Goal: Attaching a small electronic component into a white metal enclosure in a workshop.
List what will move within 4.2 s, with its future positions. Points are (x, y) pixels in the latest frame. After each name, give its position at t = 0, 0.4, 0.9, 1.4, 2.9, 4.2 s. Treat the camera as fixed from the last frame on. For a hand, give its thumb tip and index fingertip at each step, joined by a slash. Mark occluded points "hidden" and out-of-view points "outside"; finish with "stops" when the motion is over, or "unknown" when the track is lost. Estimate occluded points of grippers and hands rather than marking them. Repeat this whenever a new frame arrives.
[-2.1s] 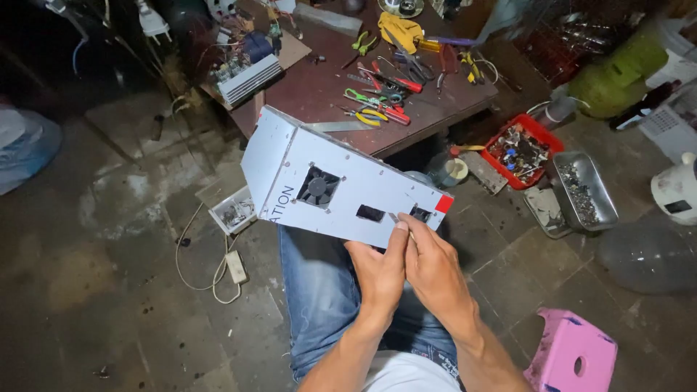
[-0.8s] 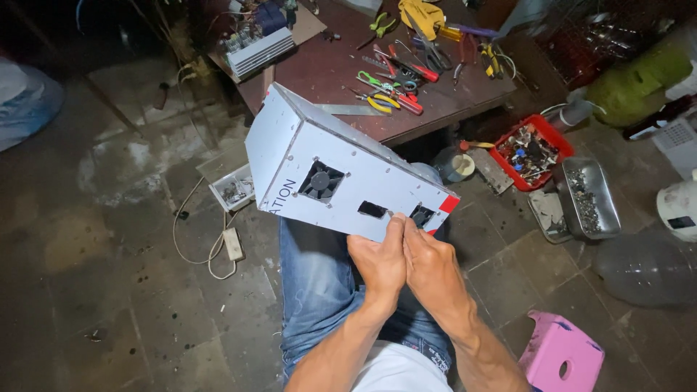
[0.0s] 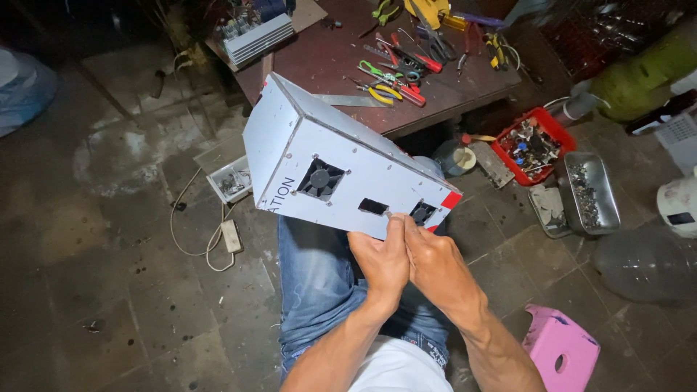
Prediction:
yellow utility knife: (393, 217) (394, 216) (409, 226) (393, 219) (412, 222) (427, 221)
left hand: (402, 216)/(383, 202) (404, 217)/(384, 201) (406, 216)/(384, 196) (401, 215)/(378, 199) (408, 219)/(392, 207) (399, 221)/(392, 228)
right hand: (404, 243)/(399, 232) (407, 246)/(399, 225) (410, 239)/(403, 222) (404, 238)/(395, 223) (415, 230)/(407, 214) (424, 226)/(411, 213)

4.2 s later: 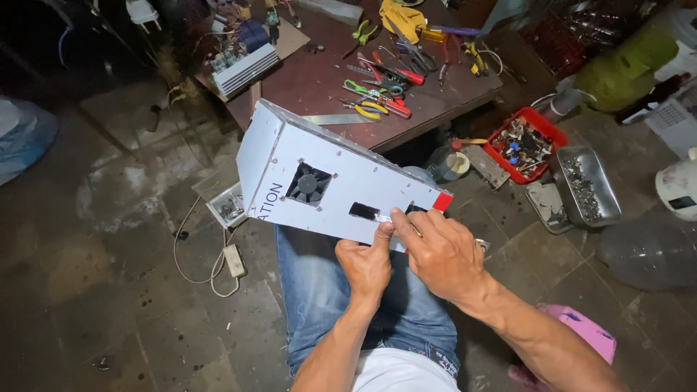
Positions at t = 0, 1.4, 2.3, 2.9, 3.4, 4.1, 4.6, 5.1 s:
yellow utility knife: (414, 230) (412, 225) (411, 223) (415, 222) (401, 210) (394, 213) (403, 214) (392, 226)
left hand: (390, 232)/(384, 239) (391, 224)/(383, 236) (389, 225)/(382, 238) (387, 220)/(380, 231) (404, 216)/(385, 216) (399, 217)/(376, 207) (406, 220)/(381, 209) (396, 221)/(382, 218)
right hand: (412, 235)/(398, 223) (411, 234)/(397, 220) (408, 233)/(399, 229) (407, 228)/(393, 208) (419, 216)/(402, 209) (417, 230)/(396, 207) (410, 221)/(398, 211) (398, 239)/(393, 229)

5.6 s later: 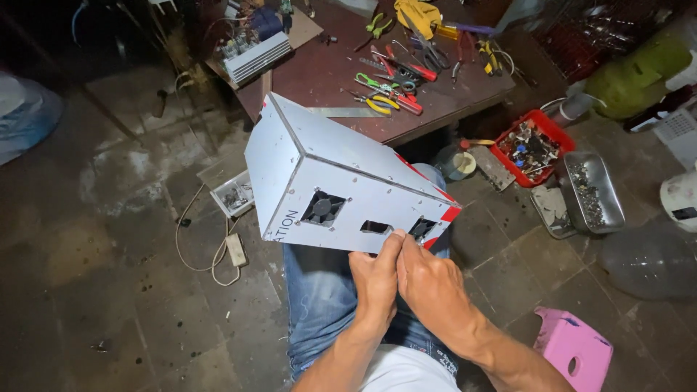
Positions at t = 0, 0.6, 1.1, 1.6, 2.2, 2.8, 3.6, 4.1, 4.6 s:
yellow utility knife: (397, 232) (397, 232) (397, 233) hidden hidden (397, 240) (414, 238) (426, 236) (429, 232)
left hand: (399, 232)/(389, 255) (394, 240)/(374, 262) (400, 234)/(387, 258) (397, 240)/(378, 266) (396, 244)/(375, 271) (401, 234)/(397, 251) (400, 233)/(393, 227) (406, 230)/(393, 219) (401, 233)/(389, 226)
right hand: (400, 255)/(403, 245) (398, 257)/(403, 259) (404, 254)/(408, 266) (394, 266)/(410, 278) (398, 269)/(407, 276) (411, 259)/(405, 250) (410, 256)/(404, 233) (429, 249)/(409, 227) (417, 243)/(409, 224)

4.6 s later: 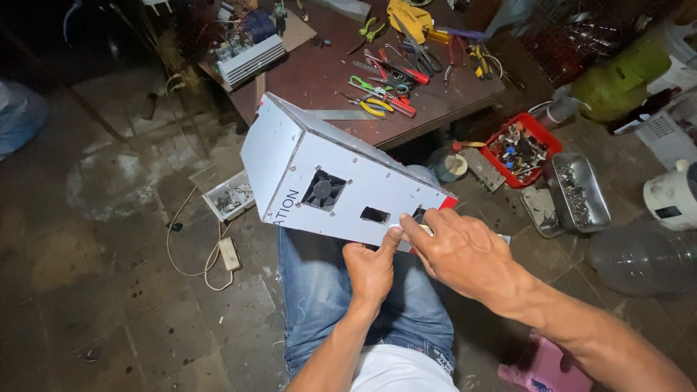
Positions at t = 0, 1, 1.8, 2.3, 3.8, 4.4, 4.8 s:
white metal enclosure with fans: (337, 177) (338, 174) (339, 170) (337, 163) (339, 168) stops
yellow utility knife: (426, 230) (420, 227) (423, 217) (416, 218) (400, 204) (425, 211) (413, 205)
left hand: (398, 233)/(385, 226) (395, 227)/(387, 230) (410, 207)/(387, 205) (401, 206)/(392, 214) (400, 214)/(387, 217) (397, 210)/(393, 226) (395, 215)/(391, 231)
right hand: (415, 241)/(406, 223) (418, 238)/(407, 218) (428, 229)/(405, 205) (414, 227)/(404, 200) (429, 219)/(419, 207) (425, 225)/(406, 207) (424, 217)/(411, 205)

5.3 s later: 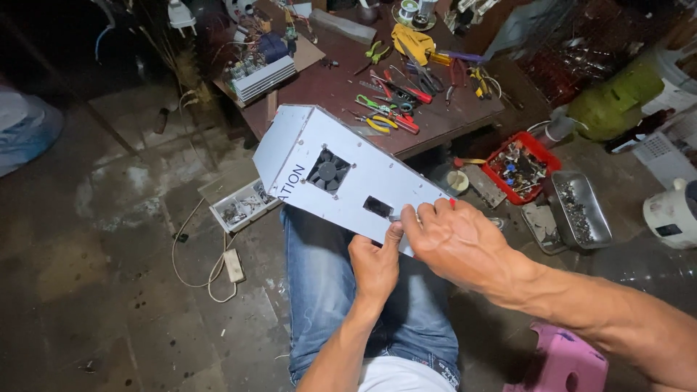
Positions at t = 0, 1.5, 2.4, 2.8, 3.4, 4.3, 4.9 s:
white metal enclosure with fans: (345, 180) (349, 174) (359, 187) (364, 171) (422, 99) (372, 185) (386, 190)
yellow utility knife: (417, 219) (416, 205) (465, 252) (472, 247) (477, 255) (486, 268) (491, 263)
left hand: (401, 222)/(397, 239) (375, 208)/(396, 236) (312, 224)/(321, 227) (320, 222)/(322, 222) (304, 134)/(304, 141) (309, 211)/(295, 203) (420, 245)/(398, 256)
right hand: (425, 232)/(413, 215) (438, 213)/(432, 213) (472, 190)/(450, 222) (476, 207)/(457, 220) (498, 235)/(491, 245) (475, 220)/(474, 247) (490, 218)/(486, 248)

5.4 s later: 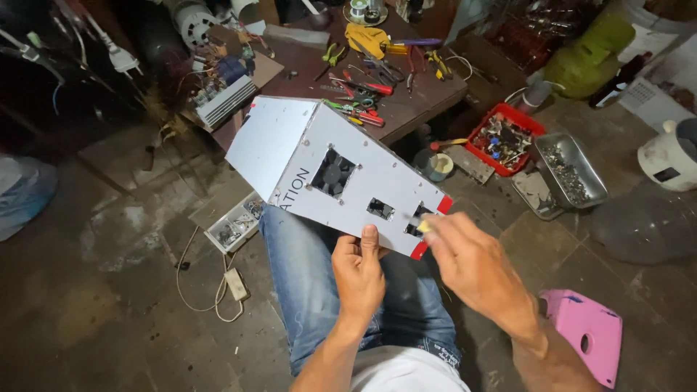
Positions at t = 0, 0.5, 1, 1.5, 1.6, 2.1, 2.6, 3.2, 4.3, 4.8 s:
white metal enclosure with fans: (339, 176) (336, 176) (341, 175) (336, 173) (338, 170) (334, 160) (330, 159) (329, 157) (327, 151) (326, 149)
yellow utility knife: (425, 226) (408, 228) (410, 228) (413, 219) (426, 215) (426, 209) (404, 204) (418, 203) (416, 195) (401, 197)
left hand: (369, 228)/(373, 250) (403, 232)/(383, 250) (407, 230)/(389, 262) (417, 226)/(394, 223) (410, 229)/(391, 228) (404, 215)/(390, 226) (355, 205)/(375, 235) (353, 205)/(376, 232) (347, 197)/(372, 227) (346, 195)/(370, 222)
right hand: (431, 238)/(425, 218) (420, 238)/(421, 234) (432, 235)/(422, 221) (432, 230)/(422, 220) (435, 227)/(419, 212) (430, 219)/(419, 202) (427, 207)/(409, 198) (423, 217)/(418, 201) (428, 208)/(406, 189) (419, 204)/(411, 203)

